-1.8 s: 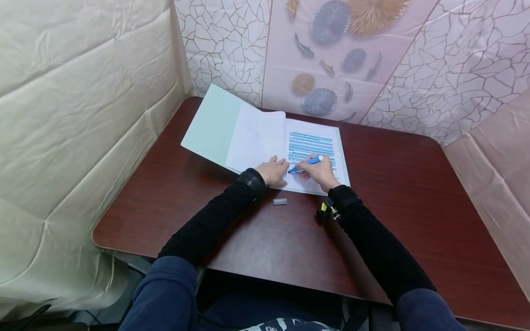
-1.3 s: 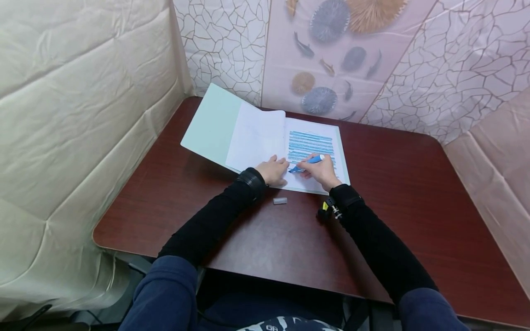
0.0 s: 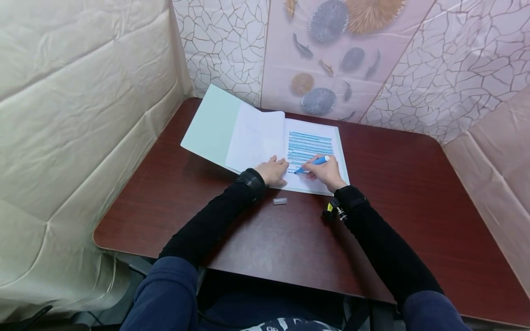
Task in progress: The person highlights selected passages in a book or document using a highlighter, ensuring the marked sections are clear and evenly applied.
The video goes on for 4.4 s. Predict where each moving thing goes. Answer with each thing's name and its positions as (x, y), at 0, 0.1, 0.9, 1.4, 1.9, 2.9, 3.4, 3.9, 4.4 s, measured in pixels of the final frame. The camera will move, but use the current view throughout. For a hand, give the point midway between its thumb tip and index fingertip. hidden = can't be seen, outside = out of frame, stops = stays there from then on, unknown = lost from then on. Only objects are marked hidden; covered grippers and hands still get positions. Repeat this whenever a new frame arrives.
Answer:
blue highlighter: (312, 165) (312, 164) (318, 166) (333, 157) (348, 152) (356, 150) (358, 150) (365, 148) (373, 148)
right hand: (309, 166) (309, 166) (315, 167) (330, 156) (345, 150) (352, 147) (354, 147) (361, 144) (369, 143)

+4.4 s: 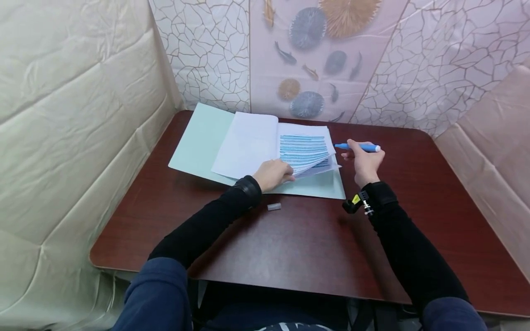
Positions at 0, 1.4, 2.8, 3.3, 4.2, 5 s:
blue highlighter: (359, 147) (350, 150) (310, 159) (307, 164) (305, 164) (303, 163)
left hand: (296, 181) (264, 180) (284, 177) stops
right hand: (355, 142) (347, 146) (308, 157) (305, 160) (302, 163) (300, 163)

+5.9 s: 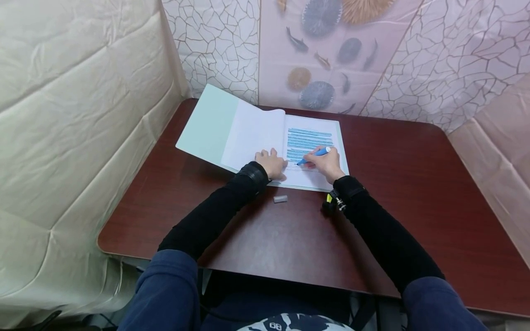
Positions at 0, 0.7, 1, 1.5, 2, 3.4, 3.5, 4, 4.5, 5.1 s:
blue highlighter: (315, 156) (317, 157) (318, 157) (320, 157) (322, 157) (327, 158) (328, 158) (329, 158) stops
right hand: (312, 157) (314, 157) (316, 157) (318, 157) (320, 157) (325, 158) (325, 158) stops

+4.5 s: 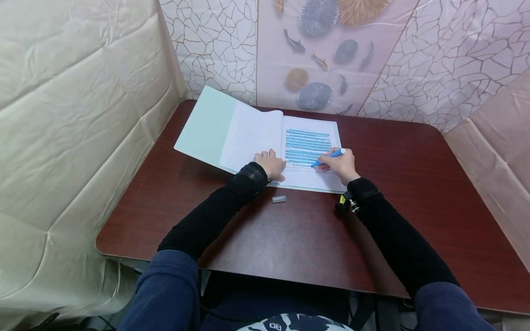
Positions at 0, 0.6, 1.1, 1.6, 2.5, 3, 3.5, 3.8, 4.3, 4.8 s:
blue highlighter: (329, 158) (331, 158) (332, 158) (333, 159) (336, 159) (337, 159) (338, 160) (339, 159) stops
right hand: (325, 158) (327, 159) (329, 159) (330, 159) (333, 159) (333, 160) (334, 160) (335, 160) stops

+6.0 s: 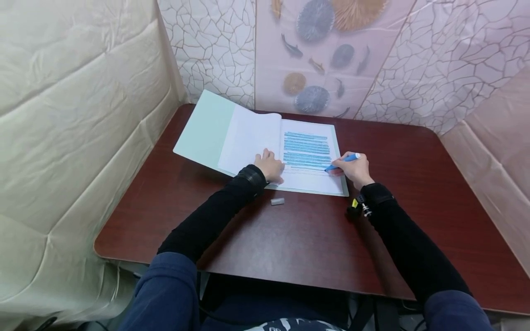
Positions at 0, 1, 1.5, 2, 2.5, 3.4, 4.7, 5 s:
blue highlighter: (343, 162) (362, 154) (361, 153) (357, 151) (352, 152) (343, 151) (337, 154) (338, 153)
translucent highlighter cap: (277, 201) (277, 201) (282, 200) (300, 178) (302, 162) (308, 156) (313, 159) (313, 159)
left hand: (288, 175) (286, 202) (287, 199) (303, 180) (305, 167) (311, 161) (317, 164) (318, 164)
right hand: (340, 162) (356, 149) (355, 149) (351, 149) (347, 148) (340, 145) (332, 152) (333, 153)

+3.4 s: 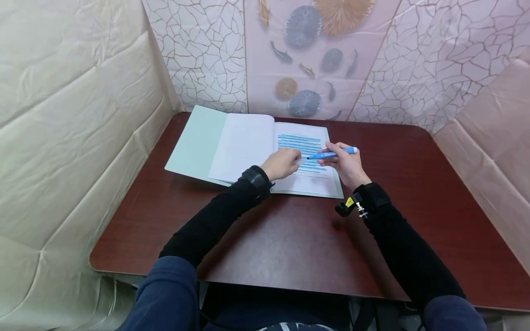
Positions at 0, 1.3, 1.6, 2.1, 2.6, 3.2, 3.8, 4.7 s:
blue highlighter: (333, 154) (327, 156) (328, 156) (327, 156) (322, 155) (336, 154) (365, 157) (366, 165)
translucent highlighter cap: (301, 159) (305, 162) (306, 163) (306, 163) (302, 159) (321, 146) (358, 150) (362, 152)
left hand: (303, 164) (309, 167) (310, 167) (310, 169) (307, 164) (295, 160) (281, 162) (271, 158)
right hand: (331, 147) (323, 155) (324, 156) (322, 156) (324, 152) (342, 155) (372, 160) (320, 165)

